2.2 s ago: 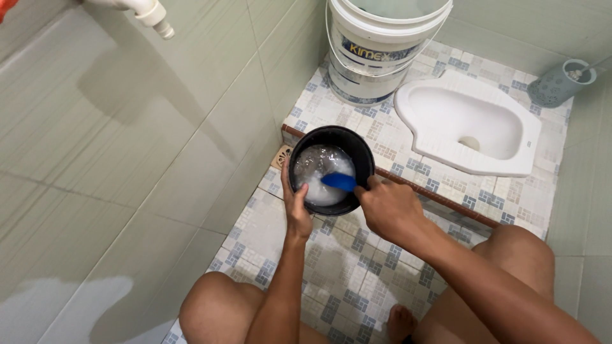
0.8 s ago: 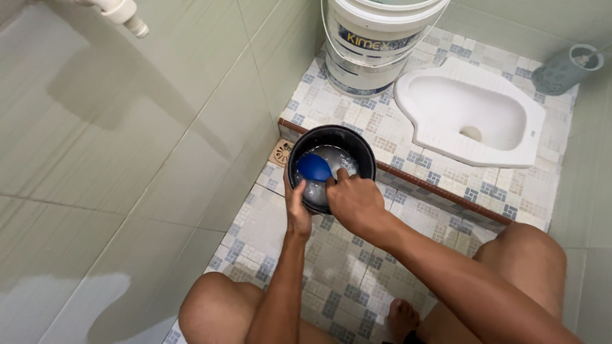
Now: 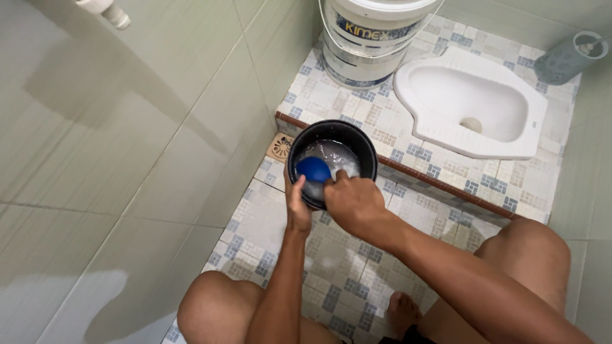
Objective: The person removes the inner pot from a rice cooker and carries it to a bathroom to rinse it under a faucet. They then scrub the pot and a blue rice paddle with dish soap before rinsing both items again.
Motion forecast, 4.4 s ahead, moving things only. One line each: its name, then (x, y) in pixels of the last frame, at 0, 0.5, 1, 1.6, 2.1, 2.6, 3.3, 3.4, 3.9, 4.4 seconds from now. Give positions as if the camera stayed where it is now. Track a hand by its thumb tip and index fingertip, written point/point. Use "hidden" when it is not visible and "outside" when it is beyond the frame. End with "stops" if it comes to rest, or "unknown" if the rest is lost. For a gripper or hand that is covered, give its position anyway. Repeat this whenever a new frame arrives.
black inner pot: (332, 164) (328, 165) (331, 165) (336, 166) (333, 166) (338, 170) (377, 144) (391, 136) (465, 87) (493, 56)
blue rice paddle: (316, 171) (321, 161) (321, 165) (324, 154) (333, 156) (339, 168) (400, 141) (418, 131) (516, 98) (551, 94)
left hand: (301, 177)/(295, 155) (290, 178)/(309, 169) (294, 174)/(311, 167) (304, 176)/(301, 158) (303, 173)/(293, 157) (319, 182)/(298, 164) (362, 155)/(336, 138) (377, 148)/(350, 128) (459, 95)/(428, 72) (481, 72)/(476, 32)
right hand: (338, 200)/(338, 189) (344, 187)/(341, 173) (349, 189)/(338, 172) (351, 180)/(344, 166) (357, 181)/(350, 167) (360, 190)/(352, 177) (421, 161)/(410, 163) (437, 153)/(425, 157) (521, 119)/(513, 113) (542, 119)/(538, 108)

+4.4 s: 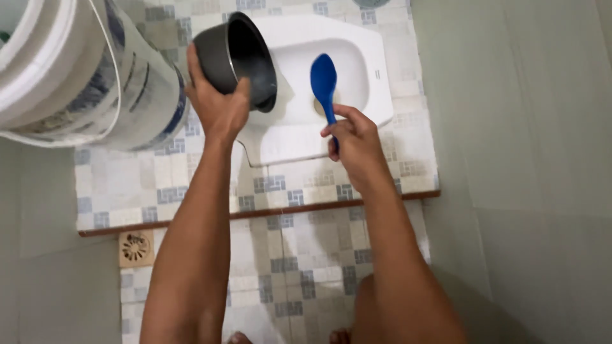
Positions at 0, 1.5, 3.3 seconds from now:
black inner pot: (236, 62) (148, 63) outside
blue rice paddle: (325, 90) (284, 21) outside
left hand: (239, 89)/(184, 48) (139, 130)/(62, 74) outside
right hand: (331, 131)/(324, 112) (324, 70)/(307, 56) unknown

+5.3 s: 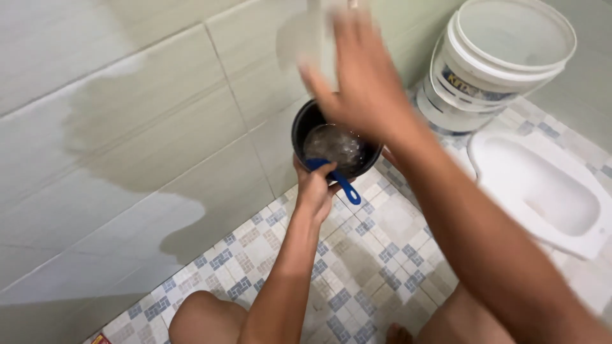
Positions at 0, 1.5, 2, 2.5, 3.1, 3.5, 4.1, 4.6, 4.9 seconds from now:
black inner pot: (335, 141) (349, 188) (346, 195) (347, 199) (345, 202) (352, 204) stops
blue rice paddle: (337, 178) (351, 204) (351, 198) (354, 202) (348, 223) (356, 197) (357, 222) (350, 219) (342, 207)
left hand: (334, 165)/(303, 145) (337, 199)/(311, 192) (335, 208)/(308, 199) (340, 212)/(310, 205) (335, 215)/(308, 209) (338, 216)/(314, 208) (314, 211)/(317, 206) (314, 210)/(325, 207) (310, 205)/(328, 203)
right hand: (311, 74)/(338, 28) (369, 220)/(368, 219) (366, 221)/(365, 215) (365, 224)/(368, 221) (369, 238)/(366, 236) (370, 210)/(370, 205) (385, 227)/(366, 227) (376, 227)/(371, 226) (370, 220)/(362, 214)

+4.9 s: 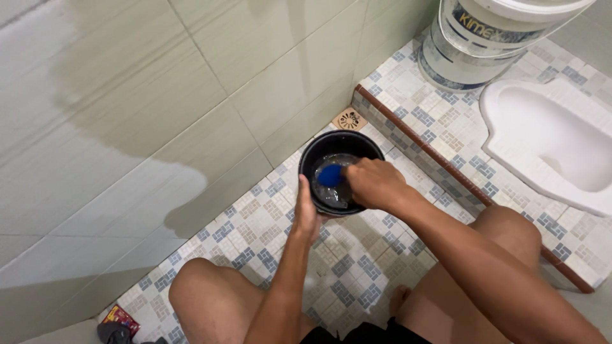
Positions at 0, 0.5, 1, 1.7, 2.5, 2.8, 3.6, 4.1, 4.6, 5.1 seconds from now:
black inner pot: (341, 173) (341, 170) (345, 173) (343, 174) (329, 172) (328, 166) (329, 166) (343, 171) (348, 164) (338, 160)
blue rice paddle: (332, 176) (326, 178) (332, 170) (323, 168) (318, 166) (317, 183) (314, 187) (340, 194) (349, 145) (367, 166)
left hand: (298, 176)/(320, 172) (296, 168)/(319, 169) (304, 165)/(309, 155) (304, 167)/(310, 155) (286, 168)/(318, 171) (280, 163)/(314, 162) (284, 162)/(317, 160) (298, 161)/(313, 157) (310, 159)/(317, 153) (327, 157)/(304, 158)
right hand: (363, 187)/(355, 182) (357, 186)/(352, 183) (358, 184)/(359, 180) (345, 180)/(351, 176) (345, 179)/(335, 169) (345, 188)/(341, 189) (340, 184)/(338, 186) (370, 190)/(368, 189) (366, 159)/(362, 159) (386, 172)/(380, 169)

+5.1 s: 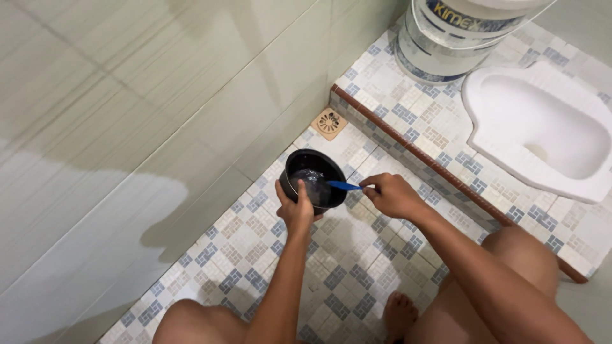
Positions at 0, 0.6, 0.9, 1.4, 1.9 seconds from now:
black inner pot: (314, 181) (336, 111) (336, 107) (319, 173) (310, 180)
blue rice paddle: (345, 185) (374, 167) (370, 156) (331, 189) (322, 193)
left hand: (301, 180)/(276, 180) (353, 134)/(347, 102) (346, 134)/(337, 101) (308, 189)/(299, 190) (299, 195)/(293, 194)
right hand: (365, 191)/(359, 187) (403, 164)/(395, 162) (394, 160)/(389, 144) (342, 188)/(344, 180) (333, 190)/(339, 185)

